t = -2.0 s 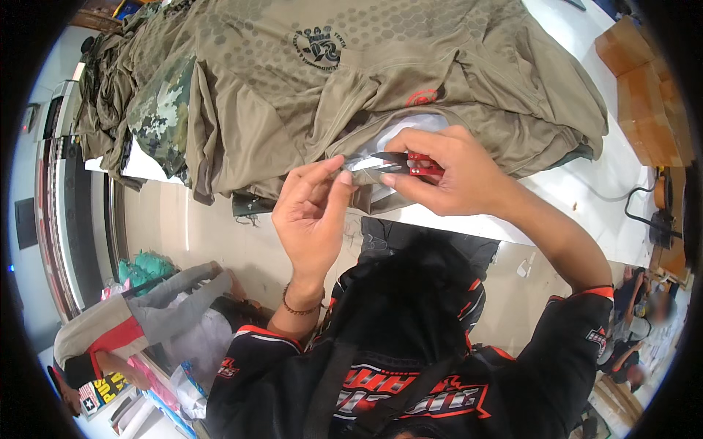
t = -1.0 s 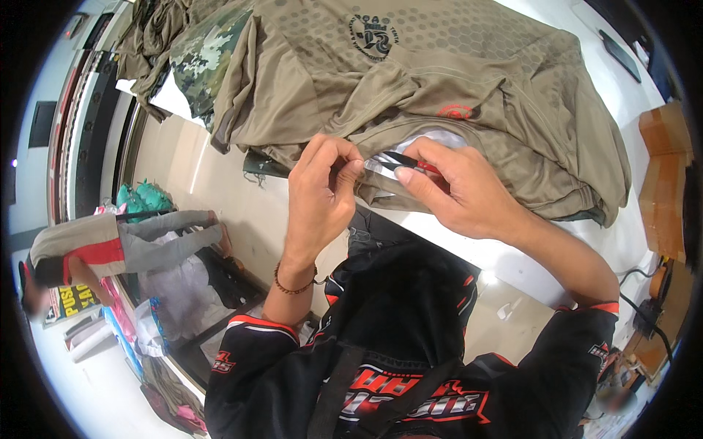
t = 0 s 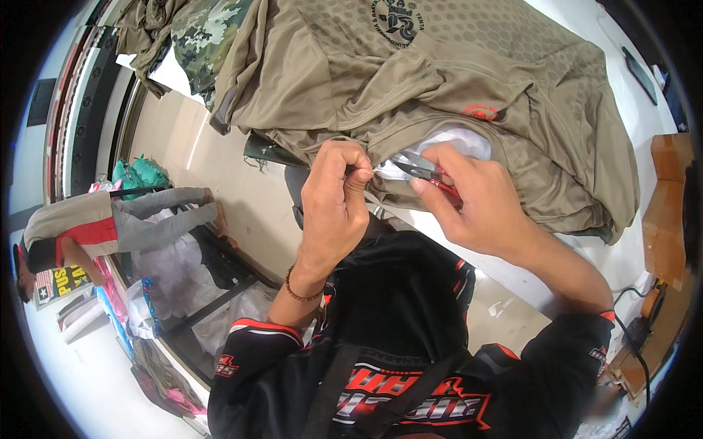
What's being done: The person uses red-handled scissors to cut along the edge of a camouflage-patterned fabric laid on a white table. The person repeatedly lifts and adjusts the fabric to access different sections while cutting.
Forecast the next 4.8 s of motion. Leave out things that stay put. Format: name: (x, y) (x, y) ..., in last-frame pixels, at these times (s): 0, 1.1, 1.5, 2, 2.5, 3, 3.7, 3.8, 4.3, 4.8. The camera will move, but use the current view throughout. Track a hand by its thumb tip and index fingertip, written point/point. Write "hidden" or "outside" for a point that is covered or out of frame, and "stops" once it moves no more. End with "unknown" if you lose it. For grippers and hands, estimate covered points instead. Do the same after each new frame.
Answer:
red-handled thread scissors: (433, 176) (430, 181) (445, 178) (435, 186) (437, 180) (436, 178) (463, 167) (539, 133) (543, 214) (547, 252)
left hand: (366, 161)/(361, 166) (221, 169)/(215, 175) (403, 201)/(384, 196) (385, 191)/(381, 190) (396, 191)/(385, 188) (382, 191)/(378, 193) (338, 189)/(337, 194) (259, 166)/(264, 171) (460, 205)/(472, 200) (495, 230)/(508, 214)
right hand: (419, 188)/(430, 171) (416, 191)/(424, 171) (424, 188)/(431, 170) (419, 197)/(428, 180) (420, 193)/(431, 176) (421, 192)/(432, 177) (434, 173)/(446, 164) (499, 129)/(508, 118) (512, 205)/(527, 201) (519, 237)/(533, 227)

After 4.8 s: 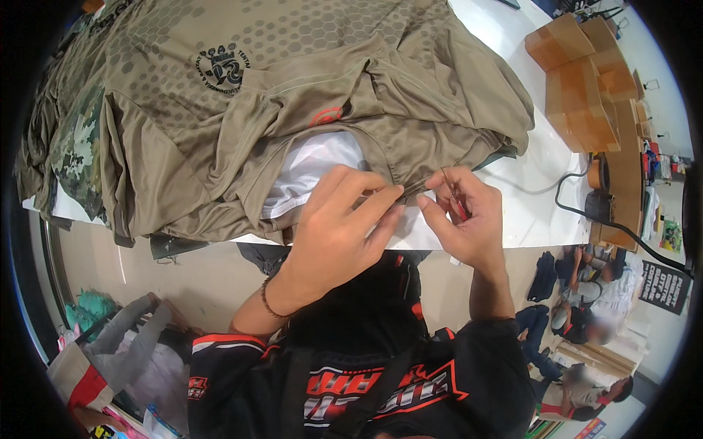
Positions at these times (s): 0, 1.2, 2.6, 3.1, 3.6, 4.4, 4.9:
red-handled thread scissors: (457, 201) (407, 207) (391, 176) (437, 171) (446, 157) (450, 174) (450, 162)
khaki hexagon-pattern jersey: (328, 123) (325, 124) (327, 122) (332, 120) (342, 117) stops
left hand: (394, 211)/(397, 192) (377, 189)/(370, 181) (267, 214)/(257, 206) (380, 193)/(373, 166) (387, 200)/(378, 162) (385, 192)/(385, 178) (393, 198)/(391, 169)
right hand: (422, 203)/(432, 187) (395, 213)/(412, 201) (364, 173)/(391, 162) (408, 152)/(416, 154) (441, 141)/(437, 155) (428, 160)/(426, 162) (438, 150)/(427, 144)

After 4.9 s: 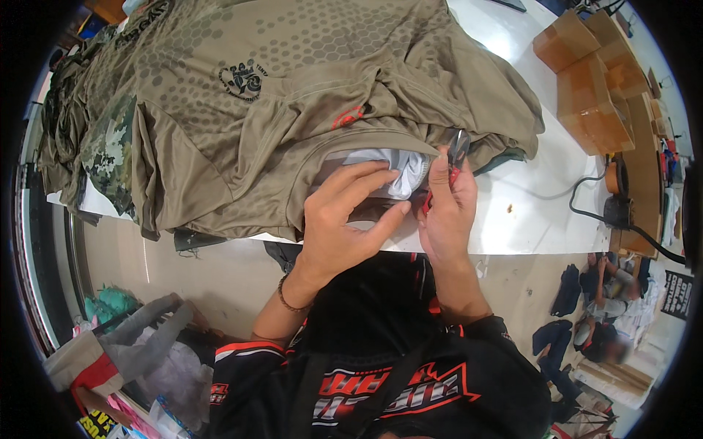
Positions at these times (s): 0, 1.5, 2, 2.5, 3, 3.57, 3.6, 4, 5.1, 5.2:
red-handled thread scissors: (454, 167) (411, 237) (454, 207) (438, 187) (472, 163) (448, 77) (451, 84) (447, 134) (471, 173) (470, 172)
khaki hexagon-pattern jersey: (350, 124) (345, 131) (345, 128) (343, 129) (346, 129) (326, 119) stops
left hand: (398, 202)/(394, 173) (382, 222)/(379, 220) (262, 262)/(258, 255) (307, 212)/(290, 203) (255, 194)/(258, 198) (241, 106)/(236, 104) (244, 106)/(237, 102) (295, 214)/(279, 181) (390, 200)/(371, 184) (393, 220)/(379, 201)
right hand: (441, 155)/(432, 150) (420, 209)/(404, 247) (433, 215)/(433, 196) (410, 186)/(422, 179) (440, 157)/(454, 147) (438, 75)/(431, 73) (434, 81)/(427, 79) (431, 132)/(418, 123) (439, 171)/(433, 161) (441, 167)/(426, 159)

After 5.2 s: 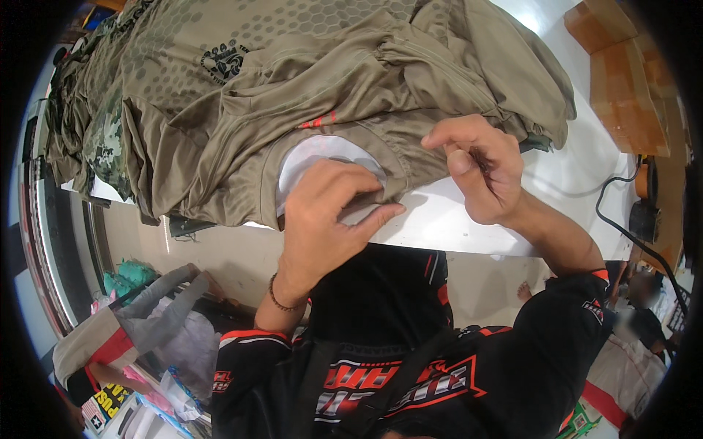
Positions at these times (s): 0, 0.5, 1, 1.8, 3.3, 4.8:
red-handled thread scissors: (481, 162) (445, 170) (472, 141) (465, 146) (351, 181) (347, 174)
left hand: (392, 208)/(375, 187) (394, 229)/(398, 195) (401, 220)/(399, 204) (287, 195)/(266, 189) (302, 183)/(295, 181) (256, 208)/(240, 206)
right hand: (444, 154)/(428, 143) (403, 176)/(421, 167) (446, 139)/(442, 145) (450, 133)/(440, 141) (340, 199)/(352, 172) (326, 198)/(330, 161)

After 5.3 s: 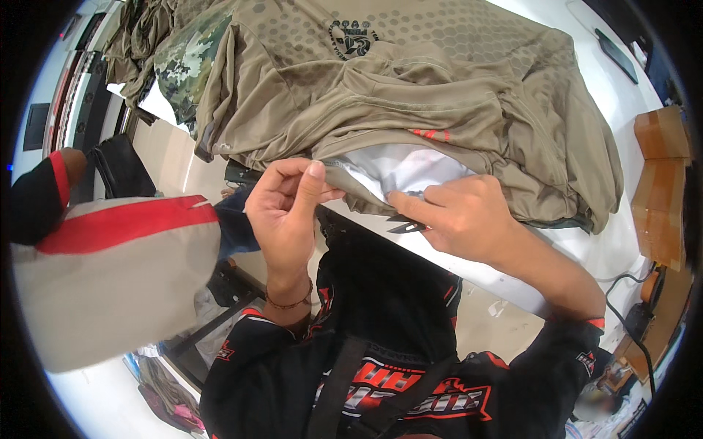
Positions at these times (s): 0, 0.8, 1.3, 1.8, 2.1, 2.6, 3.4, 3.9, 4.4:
red-handled thread scissors: (422, 224) (491, 149) (528, 93) (551, 83) (540, 178) (542, 172) (513, 196) (516, 184) (516, 184)
khaki hexagon-pattern jersey: (429, 139) (429, 133) (428, 95) (435, 89) (440, 99) (427, 92) stops
khaki hexagon-pattern jersey: hidden hidden (470, 204) (470, 204) (470, 204) (470, 204) (426, 134) stops
left hand: (313, 165)/(317, 166) (297, 161)/(315, 145) (312, 117)/(328, 118) (310, 78)/(331, 72) (382, 152)/(393, 125) (385, 168)/(405, 129) (444, 212)/(460, 185) (447, 191)/(462, 182) (424, 235)/(429, 236)
right hand: (423, 219)/(396, 195) (474, 155)/(485, 136) (510, 89)/(496, 97) (529, 72)/(516, 87) (495, 172)/(508, 147) (518, 154)/(532, 147) (494, 195)/(493, 176) (489, 185)/(497, 176) (487, 184)/(496, 175)

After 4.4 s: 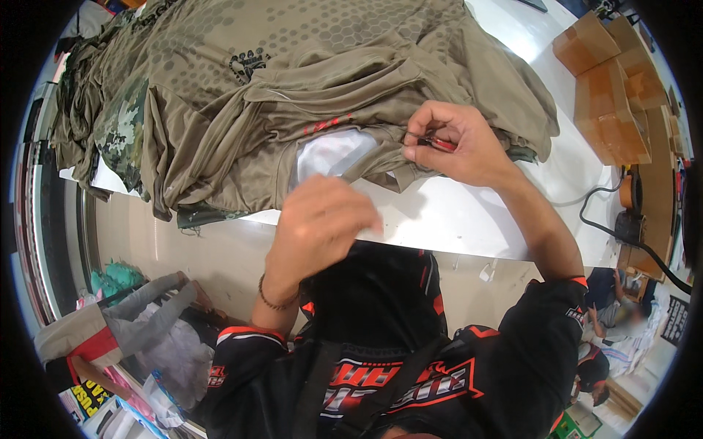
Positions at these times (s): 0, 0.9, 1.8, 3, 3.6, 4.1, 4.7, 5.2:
red-handled thread scissors: (437, 143) (427, 164) (455, 148) (446, 141) (441, 174) (331, 189) (310, 221) (286, 210)
khaki hexagon-pattern jersey: (330, 128) (328, 128) (335, 127) (320, 130) (309, 138) (308, 139) (313, 137) (321, 134)
left hand: (364, 220)/(367, 219) (400, 215)/(402, 196) (396, 206)/(395, 196) (229, 168)/(247, 146) (247, 179)/(247, 165) (291, 208)/(271, 208) (267, 218)/(268, 214) (278, 218)/(274, 218)
right hand: (409, 153)/(414, 141) (393, 180)/(428, 170) (446, 144)/(434, 139) (430, 133)/(430, 151) (396, 170)/(398, 153) (306, 203)/(300, 185) (298, 200)/(314, 238) (287, 200)/(304, 232)

